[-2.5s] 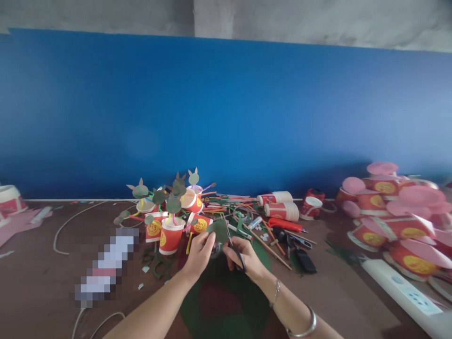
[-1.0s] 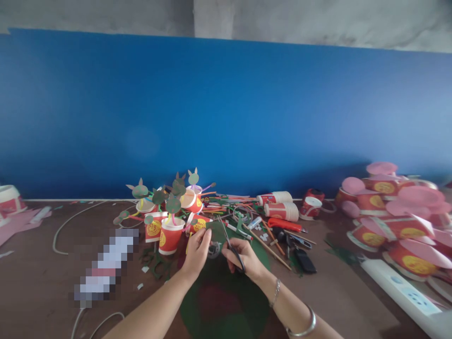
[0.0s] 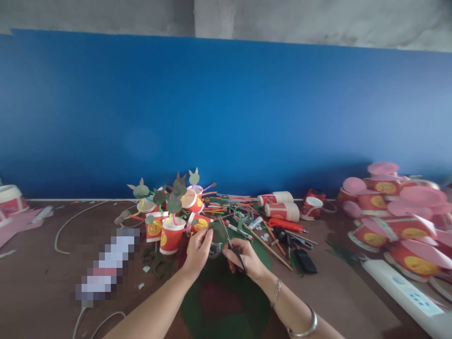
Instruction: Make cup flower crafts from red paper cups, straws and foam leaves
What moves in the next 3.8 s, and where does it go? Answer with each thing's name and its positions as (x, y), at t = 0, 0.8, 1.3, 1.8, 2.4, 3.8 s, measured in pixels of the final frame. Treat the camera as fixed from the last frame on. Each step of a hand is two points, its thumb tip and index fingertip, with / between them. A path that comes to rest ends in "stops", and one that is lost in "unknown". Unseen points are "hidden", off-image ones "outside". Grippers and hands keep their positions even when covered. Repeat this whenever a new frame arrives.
left hand: (213, 231)/(208, 244) (217, 233)/(213, 247) (219, 235)/(218, 245) (215, 233)/(208, 246) stops

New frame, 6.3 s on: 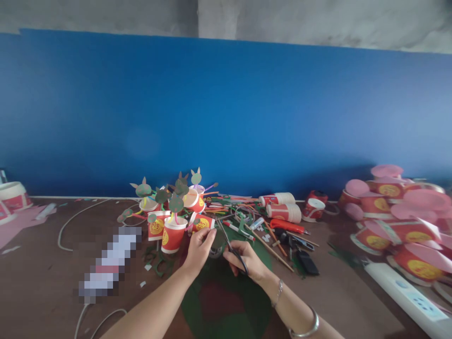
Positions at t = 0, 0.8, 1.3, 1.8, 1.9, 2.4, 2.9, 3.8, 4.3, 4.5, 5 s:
black-handled scissors: (233, 250) (235, 246) (235, 247) (235, 247) (235, 247) (235, 247) (235, 247) (236, 248) (250, 238) (251, 238) (242, 234)
green foam leaf: (220, 237) (222, 234) (220, 233) (221, 234) (221, 234) (221, 235) (221, 237) (220, 236) (229, 244) hidden hidden
left hand: (216, 230)/(209, 242) (221, 235)/(218, 246) (218, 233)/(211, 246) (219, 234)/(212, 246) (218, 233)/(211, 246) (219, 234)/(216, 244) (219, 235)/(212, 246) (217, 234)/(213, 246) (227, 241)/(220, 250) (229, 262)/(223, 261) (215, 257)/(219, 256)
right hand: (222, 253)/(227, 259) (226, 248)/(228, 253) (224, 250)/(229, 255) (224, 250)/(229, 255) (224, 250)/(229, 256) (224, 251)/(228, 255) (227, 251)/(230, 257) (228, 253)/(233, 260) (242, 231)/(243, 237) (242, 230)/(243, 235) (234, 237)/(246, 239)

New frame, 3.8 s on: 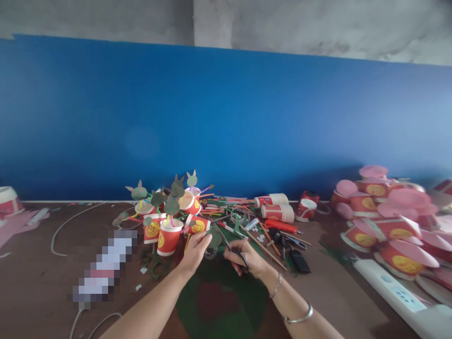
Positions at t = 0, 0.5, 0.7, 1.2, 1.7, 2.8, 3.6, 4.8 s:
black-handled scissors: (231, 249) (245, 238) (245, 238) (237, 235) (230, 234) hidden hidden hidden
green foam leaf: (215, 237) (224, 245) hidden hidden hidden hidden hidden hidden
red paper cup with yellow and blue straws: (198, 225) (198, 225) (198, 225) (198, 225) hidden (223, 232) (232, 233) (229, 235)
left hand: (212, 235)/(209, 247) (222, 242)/(215, 251) (224, 263)/(218, 262) (211, 258)/(214, 257) (200, 240)/(211, 225) (231, 252)/(240, 245) (217, 216)/(220, 209) (222, 217)/(226, 218)
right hand: (223, 254)/(228, 261) (236, 231)/(237, 238) (237, 231)/(238, 236) (230, 238)/(241, 240) (233, 243)/(232, 239) (239, 229)/(236, 236) (239, 232)/(229, 227) (228, 245)/(231, 224)

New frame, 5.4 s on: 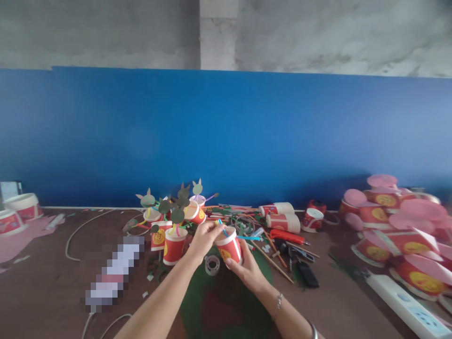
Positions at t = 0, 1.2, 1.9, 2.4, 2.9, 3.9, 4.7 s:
red paper cup with yellow and blue straws: (229, 247) (225, 259) (234, 245) (237, 249) (235, 245) (235, 253) (222, 239)
left hand: (227, 225)/(228, 229) (231, 234)/(232, 233) (243, 265)/(239, 232) (243, 264)/(245, 240) (242, 259)/(239, 234) (244, 261)/(233, 227) (220, 225)/(219, 227)
right hand: (227, 259)/(229, 242) (228, 259)/(231, 242) (247, 246)/(244, 241) (237, 247)/(233, 239) (241, 244)/(237, 236) (250, 239)/(242, 230) (234, 284)/(234, 276)

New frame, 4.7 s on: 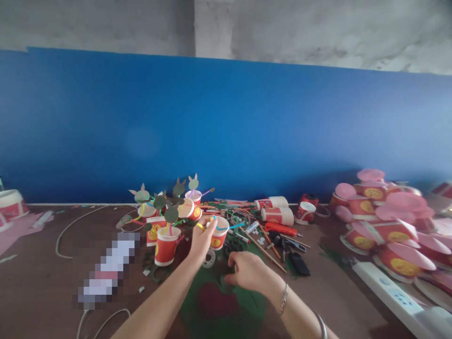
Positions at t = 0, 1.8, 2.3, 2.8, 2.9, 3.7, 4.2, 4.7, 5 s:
red paper cup with yellow and blue straws: (218, 233) (219, 224) (218, 225) (218, 223) (219, 223) (213, 224) stops
white tape roll: hidden (238, 219) (238, 219) (241, 219) (242, 219) (248, 219) (238, 221) (232, 227) (231, 239)
left hand: (217, 220)/(215, 222) (220, 239)/(224, 227) (220, 238)/(223, 228) (221, 240)/(228, 238) (221, 240)/(228, 238) (222, 240)/(230, 233) (222, 239)/(230, 229) (223, 240)/(232, 224) (222, 237)/(228, 229)
right hand: (230, 276)/(230, 268) (247, 233)/(240, 231) (246, 236)/(238, 229) (233, 219)/(235, 220) (233, 218)/(234, 219) (245, 223)/(240, 224) (238, 230)/(236, 238) (235, 236)/(231, 238) (232, 244)/(229, 244)

